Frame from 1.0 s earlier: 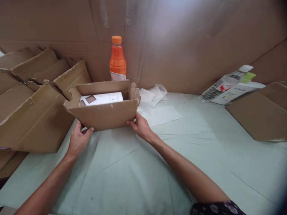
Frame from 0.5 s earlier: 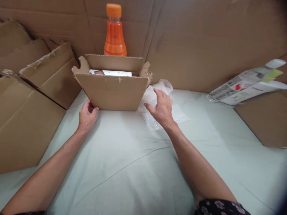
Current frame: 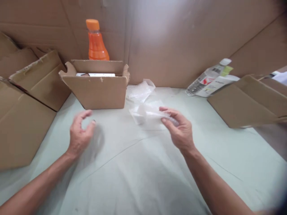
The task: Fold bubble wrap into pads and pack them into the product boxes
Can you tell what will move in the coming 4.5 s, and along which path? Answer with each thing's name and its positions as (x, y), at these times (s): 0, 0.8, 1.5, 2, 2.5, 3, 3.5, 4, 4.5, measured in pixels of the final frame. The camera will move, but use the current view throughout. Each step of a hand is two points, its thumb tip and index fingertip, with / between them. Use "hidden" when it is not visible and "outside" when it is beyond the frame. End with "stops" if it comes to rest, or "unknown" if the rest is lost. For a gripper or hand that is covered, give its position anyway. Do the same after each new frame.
narrow bubble wrap sheet: (150, 113) (120, 165) (112, 178) (129, 210) (142, 141) (140, 146) (154, 127) (147, 127) (146, 153)
narrow bubble wrap sheet: (150, 113) (146, 113) (153, 113) (153, 113) (153, 113) (153, 113) (153, 113) (150, 117) (146, 141)
left hand: (96, 120)/(93, 112) (117, 178)/(115, 155) (108, 186)/(110, 171) (117, 214)/(127, 207) (135, 153)/(135, 142) (138, 163)/(137, 157) (154, 119)/(148, 119) (134, 141)/(138, 132) (139, 164)/(143, 146)
right hand: (162, 118)/(162, 114) (162, 107)/(163, 100) (134, 145)/(130, 139) (144, 157)/(134, 149) (152, 123)/(154, 111) (146, 135)/(141, 132) (159, 138)/(155, 134) (152, 136)/(147, 136) (162, 168)/(157, 159)

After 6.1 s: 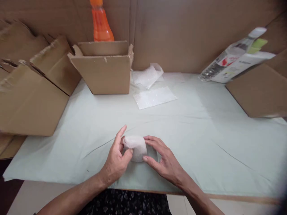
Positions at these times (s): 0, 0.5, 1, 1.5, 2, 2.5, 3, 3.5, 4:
cardboard box with white product carton: (104, 69) (104, 69) (107, 65) (89, 96) (86, 104) (86, 105) (88, 105) (130, 100) (96, 109)
narrow bubble wrap sheet: (135, 148) (139, 142) (147, 116) (141, 53) (125, 93) (124, 92) (118, 92) stops
narrow bubble wrap sheet: (135, 148) (140, 143) (149, 118) (151, 62) (128, 93) (126, 92) (118, 92) stops
left hand: (133, 147)/(125, 126) (131, 149)/(128, 126) (98, 68)/(95, 41) (86, 106)/(98, 91) (87, 122)/(98, 110) (88, 127)/(100, 118) (65, 143)/(12, 131) (101, 121)/(97, 109) (66, 108)/(66, 103)
right hand: (143, 156)/(141, 142) (139, 145)/(137, 133) (149, 117)/(150, 119) (145, 55)/(155, 30) (127, 85)/(130, 86) (126, 95)/(123, 85) (148, 90)/(143, 83) (149, 113)/(152, 108) (122, 151)/(114, 142)

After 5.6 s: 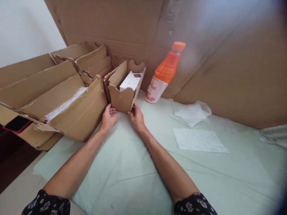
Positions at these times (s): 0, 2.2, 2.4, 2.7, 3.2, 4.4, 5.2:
cardboard box with white product carton: (126, 87) (143, 88) stops
cardboard box with red snack packets: hidden (189, 165) (166, 141) (145, 136) (147, 134) (152, 133) (146, 132)
large bubble wrap sheet: (193, 112) (193, 112) (193, 112) (197, 115) hidden outside outside
small flat bubble wrap sheet: (199, 140) (199, 140) (199, 140) (199, 140) (199, 140) (209, 139) (222, 132)
left hand: (117, 113)/(112, 103) (146, 164)/(138, 150) (138, 149)/(130, 137) (131, 151)/(125, 140) (134, 149)/(128, 138) (139, 150)/(129, 140) (134, 150)/(126, 141)
right hand: (128, 112)/(132, 102) (229, 195)/(202, 170) (196, 160)/(183, 148) (214, 117)/(215, 116) unknown

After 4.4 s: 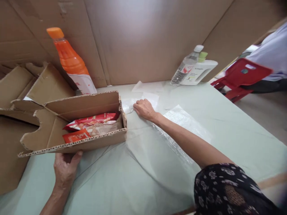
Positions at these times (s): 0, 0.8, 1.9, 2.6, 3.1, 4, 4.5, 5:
cardboard box with red snack packets: (81, 127) (79, 128) (82, 130) (89, 123) (108, 106) stops
large bubble wrap sheet: (182, 131) (182, 131) (182, 131) (182, 131) (182, 131) (137, 190) (130, 194) (131, 209)
small flat bubble wrap sheet: (141, 103) (143, 93) (136, 90) (124, 86) hidden hidden hidden hidden
left hand: (81, 148)/(71, 145) (82, 150)/(72, 148) (81, 150)/(76, 150) (84, 147)/(76, 142) (98, 127)/(94, 120) (99, 181)/(99, 163) (104, 157)/(108, 141) (106, 212)/(117, 196)
right hand: (134, 109)/(134, 110) (146, 91)/(146, 92) (142, 91)/(141, 86) (132, 132)/(125, 118) (132, 117)/(131, 109) (147, 183)/(139, 169) (160, 184)/(155, 166) outside/(160, 191)

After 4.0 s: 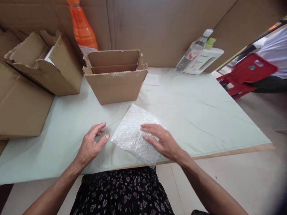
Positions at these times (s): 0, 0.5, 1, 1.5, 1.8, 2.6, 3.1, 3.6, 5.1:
large bubble wrap sheet: (137, 133) (131, 140) (132, 145) (134, 134) (135, 130) (119, 130) (107, 137) (106, 138) (108, 131)
left hand: (107, 134)/(106, 125) (111, 122)/(114, 111) (111, 155)/(120, 146) (116, 134)/(118, 127) (114, 127)/(116, 117) (106, 117)/(108, 101) (103, 157)/(108, 139) (106, 157)/(108, 156) (98, 133)/(98, 124)
right hand: (144, 136)/(138, 129) (153, 142)/(151, 132) (159, 157)/(152, 146) (153, 140)/(152, 143) (152, 132)/(153, 128) (128, 148)/(122, 150) (110, 162)/(106, 154) (111, 143)/(104, 137) (109, 130)/(111, 123)

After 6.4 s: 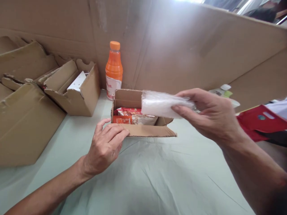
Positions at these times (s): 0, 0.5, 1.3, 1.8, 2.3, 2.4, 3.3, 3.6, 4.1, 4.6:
cardboard box with red snack packets: (140, 116) (138, 115) (142, 114) (85, 146) (44, 130) (42, 130) (36, 132) stops
large bubble wrap sheet: (165, 105) (133, 119) (88, 124) (52, 128) (52, 128) (52, 128) (52, 128) (52, 128) (52, 128) (54, 133)
left hand: (118, 135)/(128, 134) (119, 134)/(128, 134) (123, 132)/(119, 115) (73, 201)/(57, 180) (64, 180)/(38, 170) (65, 180)/(43, 170) (61, 181)/(37, 173) (78, 184)/(65, 170) (45, 187)/(53, 176) (52, 177)/(60, 171)
right hand: (173, 104)/(173, 101) (140, 121)/(133, 119) (157, 128)/(157, 124) (117, 140)/(115, 131) (88, 145)/(82, 128) (88, 145)/(81, 127) (83, 148)/(79, 137) (79, 157)/(78, 140) (56, 160)/(39, 164) (55, 122)/(55, 126)

